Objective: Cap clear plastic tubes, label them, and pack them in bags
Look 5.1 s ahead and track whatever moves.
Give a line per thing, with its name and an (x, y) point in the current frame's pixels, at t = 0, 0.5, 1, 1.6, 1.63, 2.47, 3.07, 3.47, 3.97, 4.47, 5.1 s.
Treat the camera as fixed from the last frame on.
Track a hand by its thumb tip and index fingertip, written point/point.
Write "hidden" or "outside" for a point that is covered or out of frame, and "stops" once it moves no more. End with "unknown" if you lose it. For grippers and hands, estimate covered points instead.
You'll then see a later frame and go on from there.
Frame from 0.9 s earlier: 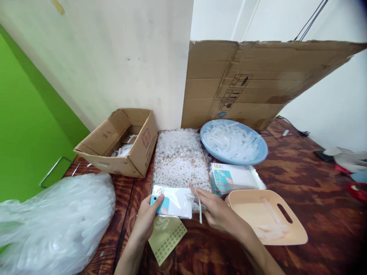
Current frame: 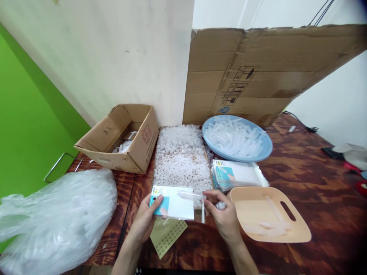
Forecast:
clear packaging bag with teal and white card: (174, 202) (181, 200) (179, 198) (180, 195) (180, 195) (179, 195) (177, 194) (190, 201) (186, 220) (192, 217) (197, 219)
clear capped plastic tube: (191, 196) (192, 191) (177, 192) (178, 189) (178, 188) (177, 188) (175, 187) hidden hidden hidden hidden
clear capped plastic tube: (221, 205) (220, 210) (203, 191) (199, 196) (195, 194) (181, 198) (178, 197) hidden hidden hidden hidden
thin white adhesive backing strip: (203, 210) (211, 205) (206, 199) (206, 190) (207, 189) (209, 194) (206, 190) (197, 170) (179, 190) (180, 191) (172, 191)
left hand: (164, 196)/(164, 196) (171, 194)/(169, 194) (170, 193)/(170, 196) (171, 192)/(170, 196) (170, 192)/(170, 196) (167, 193)/(168, 193) (167, 192)/(167, 191) (183, 222)/(189, 210) (179, 189)/(182, 185) (178, 193)/(180, 192) (170, 187)/(169, 193)
right hand: (202, 198)/(203, 195) (204, 196)/(202, 190) (207, 201)/(206, 183) (212, 194)/(215, 195) (210, 195)/(211, 195) (200, 206)/(193, 193) (194, 204)/(188, 194) (201, 189)/(193, 185) (185, 202)/(180, 188) (191, 202)/(178, 189) (196, 200)/(189, 187)

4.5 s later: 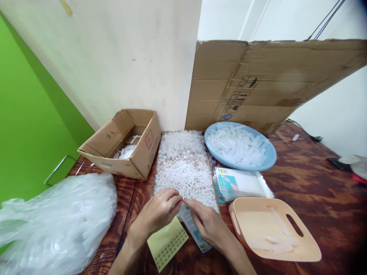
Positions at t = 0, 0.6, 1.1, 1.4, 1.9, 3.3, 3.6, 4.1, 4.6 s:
clear packaging bag with teal and white card: (195, 228) (199, 231) (212, 220) (213, 221) (209, 221) (179, 207) (184, 195) (185, 205) (187, 219)
thin white adhesive backing strip: (182, 200) (174, 200) (114, 144) (113, 146) hidden hidden hidden hidden hidden
left hand: (180, 202)/(183, 201) (173, 196)/(171, 202) (117, 140)/(117, 140) (110, 142)/(116, 135) unknown
right hand: (193, 213)/(180, 198) (199, 211)/(191, 197) (219, 200)/(218, 185) (218, 201)/(216, 186) (212, 202)/(210, 187) (193, 192)/(191, 189) (198, 194)/(195, 194) (203, 217)/(198, 213) (200, 227)/(200, 227)

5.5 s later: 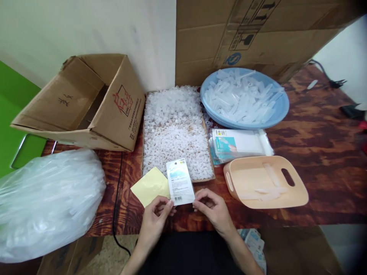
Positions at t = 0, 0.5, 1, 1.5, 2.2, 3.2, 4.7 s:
left hand: (173, 201)/(171, 206) (172, 202)/(172, 206) (173, 201)/(173, 207) (167, 196)/(170, 199) (176, 200)/(175, 206) (167, 183)/(169, 190) (180, 187)/(181, 185)
right hand: (194, 203)/(196, 202) (194, 195)/(195, 202) (192, 188)/(196, 202) (194, 187)/(197, 201) (178, 202)/(191, 181) (192, 189)/(194, 193) (192, 177)/(191, 184)

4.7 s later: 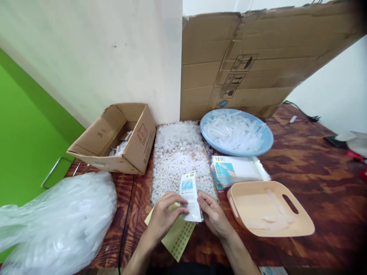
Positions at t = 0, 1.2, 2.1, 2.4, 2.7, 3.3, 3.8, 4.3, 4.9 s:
left hand: (187, 208)/(188, 205) (183, 213)/(182, 214) (176, 201)/(181, 201) (176, 202)/(181, 203) (174, 200)/(178, 202) (180, 204)/(177, 200) (173, 201)/(182, 202) (169, 205)/(176, 206) (174, 217)/(182, 216)
right hand: (198, 198)/(197, 206) (205, 200)/(205, 208) (211, 193)/(198, 188) (193, 193)/(188, 189) (187, 193)/(192, 186) (188, 194)/(192, 188) (188, 192)/(191, 186) (184, 191)/(185, 189) (186, 191)/(187, 186)

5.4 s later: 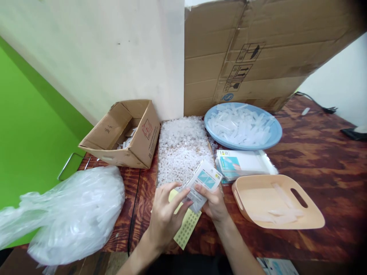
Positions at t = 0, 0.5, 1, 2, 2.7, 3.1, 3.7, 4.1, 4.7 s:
clear packaging bag with teal and white card: (201, 186) (202, 185) (200, 185) (197, 193) (193, 201) (190, 213) (189, 212) (181, 178) (186, 184)
left hand: (187, 199)/(189, 188) (184, 195)/(189, 199) (187, 202)/(190, 209) (182, 198)/(181, 196) (182, 204)/(180, 203) (184, 207)/(184, 208) (185, 200)/(185, 203) (170, 185)/(169, 184) (186, 195)/(176, 185)
right hand: (197, 183)/(197, 174) (194, 183)/(197, 178) (194, 181)/(197, 177) (195, 193)/(193, 181) (213, 180)/(207, 172) (191, 206)/(192, 210) (190, 197)/(191, 203) (198, 185)/(198, 177) (188, 193)/(186, 190)

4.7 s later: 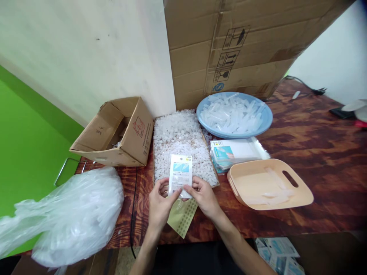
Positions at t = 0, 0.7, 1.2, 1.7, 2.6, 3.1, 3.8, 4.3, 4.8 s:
clear packaging bag with teal and white card: (181, 176) (183, 185) hidden hidden hidden hidden hidden hidden hidden
clear plastic tube: hidden hidden hidden hidden (204, 163) (186, 167) (182, 177) (188, 165) (202, 161)
small white tube cap: hidden hidden hidden hidden (177, 166) (172, 171) (177, 174) (184, 162) (198, 160)
left hand: (182, 188)/(172, 179) (177, 198)/(172, 199) (183, 179)/(187, 180) (184, 172)/(187, 171) (179, 166)/(180, 164) (171, 170)/(172, 169) (174, 173)/(179, 171) (176, 151)/(180, 152) (175, 141)/(176, 142)
right hand: (182, 186)/(182, 183) (191, 187)/(184, 183) unknown

